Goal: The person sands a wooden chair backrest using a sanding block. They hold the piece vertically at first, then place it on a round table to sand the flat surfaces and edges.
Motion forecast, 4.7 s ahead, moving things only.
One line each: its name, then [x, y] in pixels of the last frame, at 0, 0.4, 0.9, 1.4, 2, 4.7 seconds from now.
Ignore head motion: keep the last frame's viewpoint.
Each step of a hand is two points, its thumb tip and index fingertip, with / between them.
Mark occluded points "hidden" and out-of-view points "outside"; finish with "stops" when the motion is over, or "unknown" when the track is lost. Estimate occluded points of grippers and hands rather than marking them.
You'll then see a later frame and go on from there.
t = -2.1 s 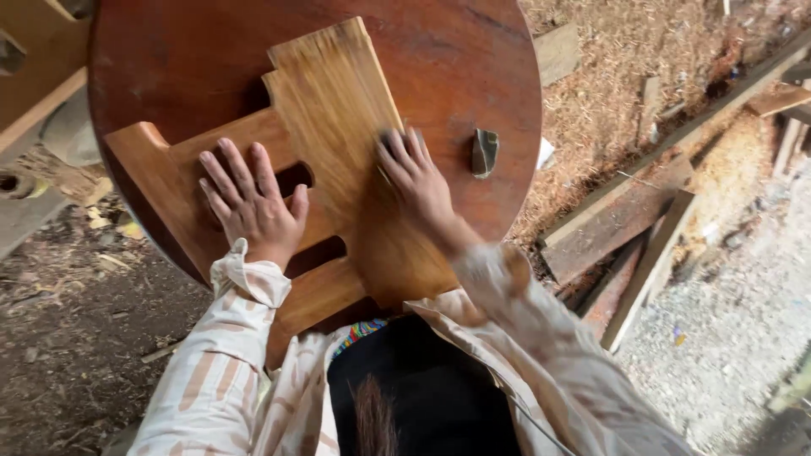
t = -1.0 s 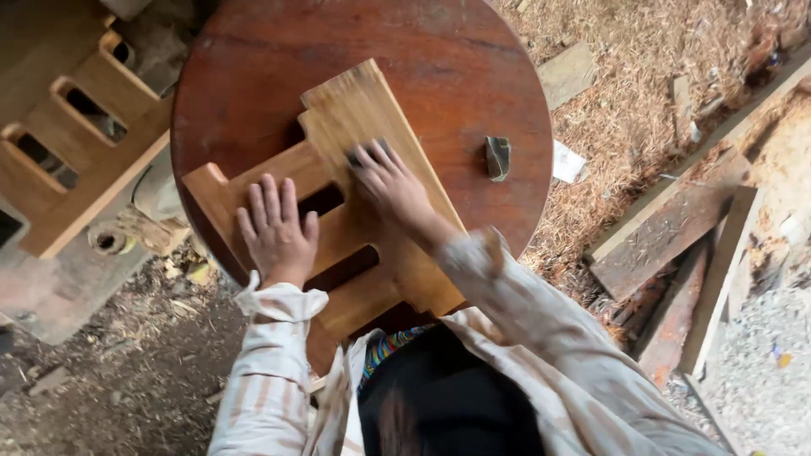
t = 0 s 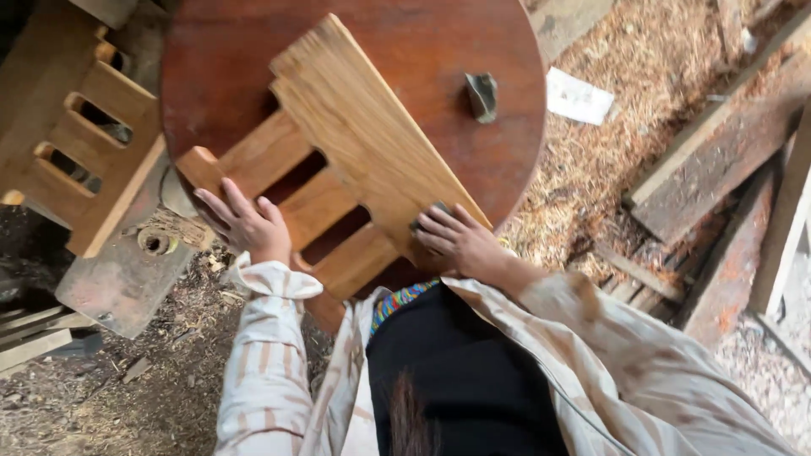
slotted wooden chair backrest: [340, 184] [333, 169] [338, 169] [344, 148] [363, 177] [364, 179]
dark square sanding block: [433, 223] [482, 124] [506, 273] [473, 193] [460, 141] hidden
left hand: [261, 200]/[224, 179] [375, 208]/[345, 175] [323, 186]/[297, 133] [280, 196]/[236, 147] [341, 264]/[307, 231] unknown
right hand: [425, 259]/[413, 231] [496, 127]/[481, 109] [530, 261]/[513, 262] [503, 183]/[491, 185] [447, 152]/[444, 133] [426, 154]/[418, 147]

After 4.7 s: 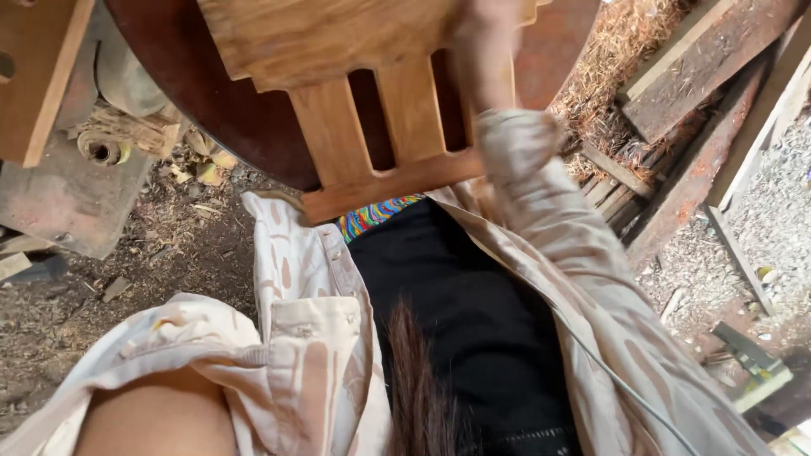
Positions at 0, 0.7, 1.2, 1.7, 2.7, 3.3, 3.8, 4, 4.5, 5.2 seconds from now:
slotted wooden chair backrest: [387, 57] [387, 57] [397, 57] [398, 54] [406, 55] [414, 62] [411, 67] [415, 60] [414, 57] [407, 66]
dark square sanding block: hidden [534, 10] [495, 21] [428, 5] outside outside outside [413, 8] outside outside
right hand: [470, 22]/[462, 12] [494, 29]/[490, 21] [484, 37]/[479, 11] [405, 37]/[406, 14] [478, 75]/[517, 31] [475, 77]/[517, 30] [477, 76]/[515, 29] [482, 74]/[516, 29] [483, 75]/[518, 31] [477, 80]/[513, 38]

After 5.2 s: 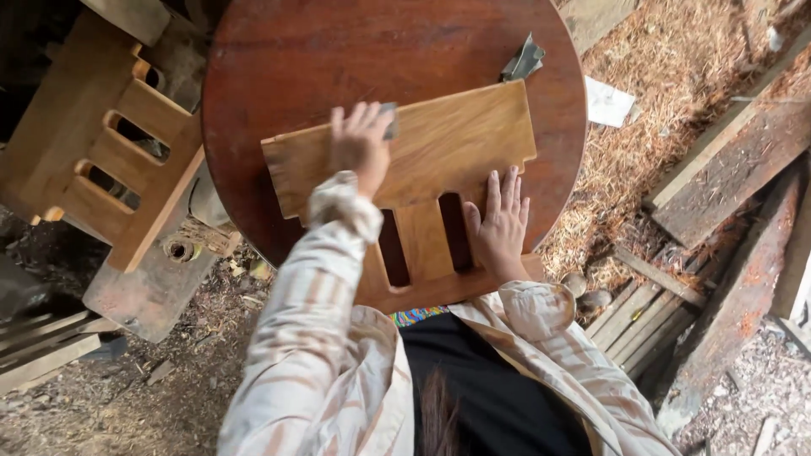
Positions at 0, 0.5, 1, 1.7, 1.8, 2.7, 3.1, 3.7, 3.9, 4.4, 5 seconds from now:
slotted wooden chair backrest: [412, 193] [412, 189] [410, 182] [413, 186] [404, 179] [425, 181] [424, 185] [435, 188] [430, 184] [432, 181] [437, 178]
dark square sanding block: [378, 122] [387, 110] [414, 102] [442, 130] [487, 114] [491, 103] [490, 116] [508, 103] [485, 135] [483, 164] [489, 172]
left hand: [377, 135]/[383, 112] [377, 122]/[398, 102] [409, 115]/[426, 92] [454, 134]/[460, 113] [486, 120]/[503, 101] [484, 110]/[507, 96] [492, 116]/[510, 104] [498, 107]/[520, 93] [476, 135]/[501, 126] [477, 163]/[502, 153] [485, 174]/[506, 167]
right hand: [466, 206]/[495, 173] [462, 205]/[494, 172] [459, 203]/[488, 172] [462, 202]/[496, 171] [463, 204]/[496, 172] [462, 201]/[499, 169] [463, 199]/[499, 169] [468, 198]/[509, 171] [467, 199]/[510, 170] [477, 196]/[525, 171] [511, 204]/[554, 183]

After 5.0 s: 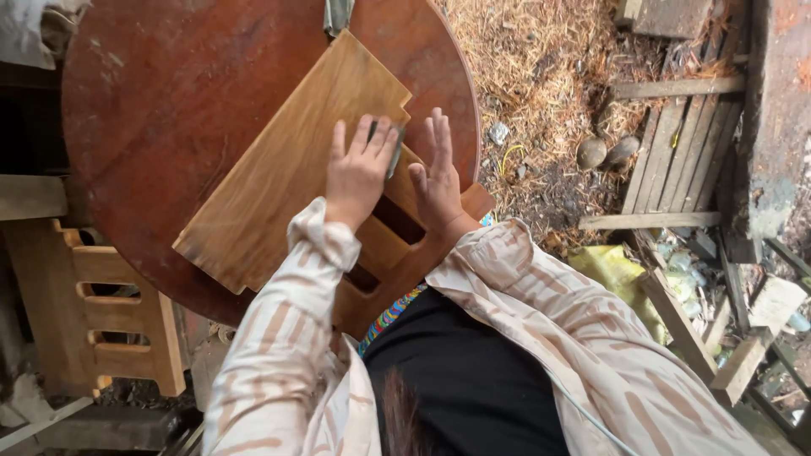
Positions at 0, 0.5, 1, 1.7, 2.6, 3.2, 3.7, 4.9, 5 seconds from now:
slotted wooden chair backrest: [327, 193] [327, 194] [319, 201] [318, 208] [309, 223] [321, 215] [320, 220] stops
dark square sanding block: [383, 146] [386, 133] [282, 235] [303, 225] [247, 239] [375, 137] [270, 241] [306, 137] [358, 89]
left hand: [381, 150]/[395, 129] [383, 137]/[396, 116] [293, 236]/[288, 212] [314, 229]/[290, 214] [282, 237]/[254, 223] [260, 230]/[217, 232] [328, 292]/[276, 294] [340, 295]/[284, 293] [339, 291]/[283, 294]
right hand: [408, 171]/[443, 118] [413, 170]/[446, 118] [406, 165]/[435, 115] [404, 168]/[426, 116] [381, 196]/[382, 143] [364, 150]/[355, 118] [277, 267]/[256, 254] [337, 134]/[306, 119] [339, 123]/[332, 87]

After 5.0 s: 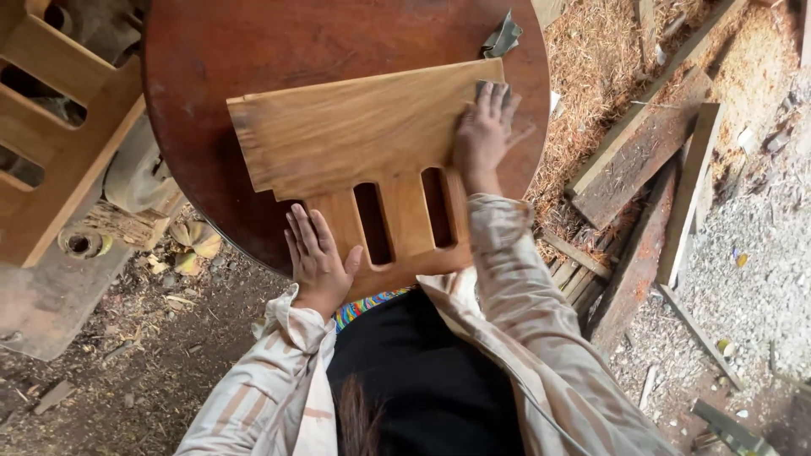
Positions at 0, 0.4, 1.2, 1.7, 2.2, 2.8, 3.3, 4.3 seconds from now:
dark square sanding block: [492, 99] [442, 78] [276, 109] [246, 110] [293, 108] [274, 128] [268, 130] [296, 165]
left hand: [360, 244]/[314, 214] [358, 246]/[313, 213] [361, 261]/[326, 223] [360, 263]/[338, 228] [385, 294]/[358, 239] [386, 295]/[356, 238] [385, 304]/[358, 237] [387, 299]/[363, 237]
right hand: [457, 111]/[472, 83] [409, 109]/[426, 71] [247, 162]/[255, 99] [228, 172]/[225, 112] [266, 172]/[255, 115] [259, 201]/[240, 141] [261, 202]/[238, 146] [309, 226]/[277, 185]

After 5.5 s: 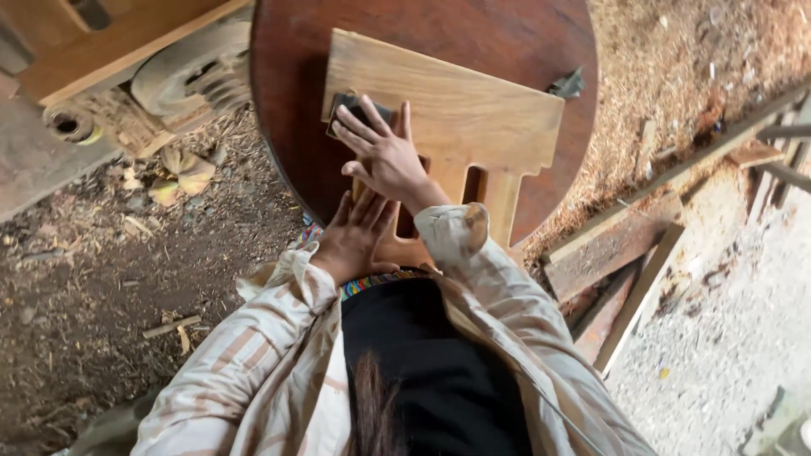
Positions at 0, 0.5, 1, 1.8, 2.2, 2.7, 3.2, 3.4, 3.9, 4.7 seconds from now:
slotted wooden chair backrest: [437, 155] [436, 154] [437, 149] [436, 153] [436, 147] [436, 150] [441, 153] [443, 152] [437, 155] [460, 134]
dark square sanding block: [359, 119] [378, 122] [371, 85] [540, 112] [470, 73] [413, 55] [386, 79] [385, 83] [417, 111] [509, 91]
left hand: [393, 273]/[395, 201] [394, 274]/[387, 210] [395, 274]/[378, 212] [395, 270]/[392, 197] [396, 270]/[392, 199] [400, 269]/[394, 201] [398, 273]/[396, 201] [397, 272]/[393, 202] [399, 274]/[391, 199] [395, 265]/[397, 216]
right hand: [344, 174]/[337, 124] [340, 163]/[366, 114] [321, 118]/[362, 73] [499, 97]/[532, 91] [425, 97]/[443, 69] [363, 100]/[393, 51] [354, 109]/[358, 77] [315, 127]/[344, 67] [382, 146]/[400, 104] [506, 109]/[540, 76]

